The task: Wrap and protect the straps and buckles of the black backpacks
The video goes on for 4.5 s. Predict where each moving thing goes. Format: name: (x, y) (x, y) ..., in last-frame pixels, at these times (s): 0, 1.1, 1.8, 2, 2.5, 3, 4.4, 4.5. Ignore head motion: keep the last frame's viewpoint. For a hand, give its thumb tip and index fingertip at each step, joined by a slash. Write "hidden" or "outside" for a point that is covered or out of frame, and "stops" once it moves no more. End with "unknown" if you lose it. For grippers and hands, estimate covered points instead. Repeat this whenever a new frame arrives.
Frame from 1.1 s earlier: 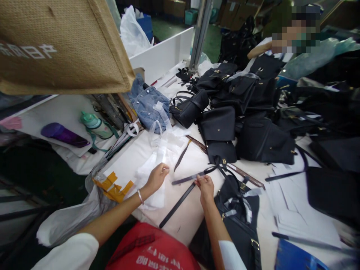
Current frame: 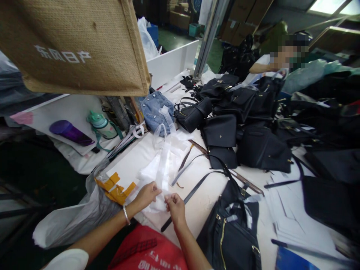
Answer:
black backpack with gold zipper and long straps: (231, 232) (235, 234) (238, 230) stops
long translucent white protective sleeve: (165, 169) (165, 162) (166, 161) (166, 159) (167, 158) (167, 160) stops
left hand: (162, 189)/(160, 191) (177, 190)/(175, 189) (175, 189)/(173, 188) (176, 191)/(174, 186) (174, 193)/(174, 185) (175, 191)/(175, 189) (171, 191)/(169, 195) (172, 191)/(170, 195)
right hand: (167, 196)/(168, 201) (177, 213)/(182, 211) (183, 206)/(184, 204) (178, 193)/(177, 194) (179, 190)/(177, 193) (180, 193)/(180, 198) (196, 193)/(196, 191) (193, 193)/(193, 192)

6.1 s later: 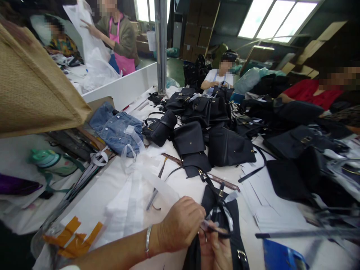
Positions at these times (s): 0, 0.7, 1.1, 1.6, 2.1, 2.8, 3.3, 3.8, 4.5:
black backpack with gold zipper and long straps: (224, 229) (216, 228) (214, 218) (213, 207) (213, 210) outside outside outside outside
long translucent white protective sleeve: (160, 187) (140, 200) (138, 191) (147, 185) (158, 203) (182, 231) (184, 231) outside outside
left hand: (202, 224)/(207, 227) (170, 209)/(172, 215) (165, 189)/(167, 193) (165, 175)/(165, 179) (171, 188)/(172, 183) (155, 226)/(155, 228) (144, 230)/(152, 222) outside outside
right hand: (212, 232)/(213, 227) (177, 216)/(177, 214) (171, 191)/(173, 197) (169, 174)/(172, 180) (178, 192)/(180, 197) (223, 240)/(223, 235) unknown

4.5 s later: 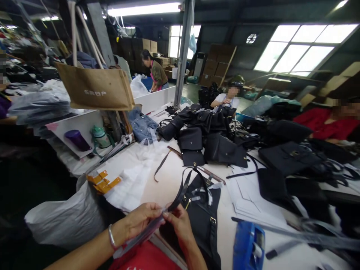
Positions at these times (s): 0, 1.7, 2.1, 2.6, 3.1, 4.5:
black backpack with gold zipper and long straps: (197, 218) (203, 218) (200, 219) (201, 221) (207, 222) (208, 229)
long translucent white protective sleeve: (143, 234) (154, 203) (158, 208) (163, 209) (161, 223) (158, 226)
right hand: (166, 215)/(167, 209) (173, 196)/(171, 199) (181, 198)/(178, 196) (180, 203)/(175, 206) (176, 210)/(174, 209) (177, 214)/(176, 212)

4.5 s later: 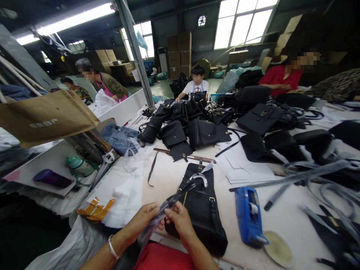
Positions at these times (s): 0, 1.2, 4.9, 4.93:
black backpack with gold zipper and long straps: (198, 210) (200, 209) (207, 209) (205, 208)
long translucent white protective sleeve: (149, 229) (163, 222) (171, 218) (169, 218)
left hand: (162, 205)/(163, 215) (166, 213)/(167, 215) unknown
right hand: (166, 209)/(167, 208) (172, 209)/(172, 203) (176, 206)/(179, 205) (176, 206)/(179, 206)

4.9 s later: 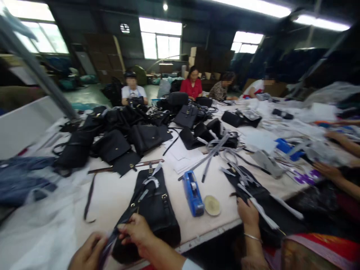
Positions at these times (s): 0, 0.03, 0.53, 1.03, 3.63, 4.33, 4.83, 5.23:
black backpack with gold zipper and long straps: (152, 208) (150, 209) (131, 207) (137, 200) (149, 177) (143, 200) (145, 197) (145, 195)
long translucent white protective sleeve: (110, 248) (108, 249) (97, 233) (96, 223) (138, 187) (119, 212) (122, 205) (123, 202)
right hand: (114, 229)/(121, 225) (114, 228)/(122, 225) (124, 207)/(119, 201) (122, 204)/(121, 204) (142, 181)/(138, 184) (146, 180)/(144, 183) (147, 182)/(146, 182) (144, 183)/(142, 178)

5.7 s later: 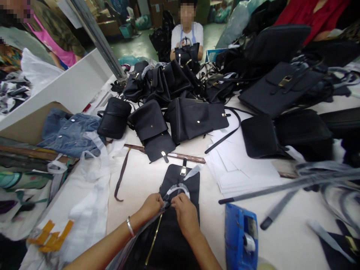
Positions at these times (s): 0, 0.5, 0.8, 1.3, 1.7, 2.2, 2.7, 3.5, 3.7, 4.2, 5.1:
black backpack with gold zipper and long straps: (169, 231) (171, 231) (170, 228) (171, 230) (172, 231) (173, 232) (174, 235) (174, 232) (175, 229) (175, 226) (170, 226)
long translucent white protective sleeve: (141, 229) (140, 233) (140, 232) (138, 234) (143, 232) (147, 230) (149, 230) (150, 228) (151, 227) (151, 224) (142, 229)
left hand: (161, 204)/(162, 207) (166, 199)/(165, 204) (166, 204)/(164, 203) (166, 208)/(166, 211) (168, 210)/(167, 212) (170, 207)/(169, 210) (172, 206)/(169, 210) (173, 205)/(171, 212) (175, 205)/(171, 215) (173, 207)/(174, 211) (166, 209)/(163, 209)
right hand: (173, 204)/(170, 205) (173, 204)/(173, 204) (173, 202)/(174, 204) (174, 204)/(175, 207) (171, 208)/(173, 208) (183, 204)/(181, 204) (182, 207)/(179, 206) (178, 214)/(175, 214) (183, 210)/(180, 210) (187, 205)/(184, 204) (175, 201)/(172, 195)

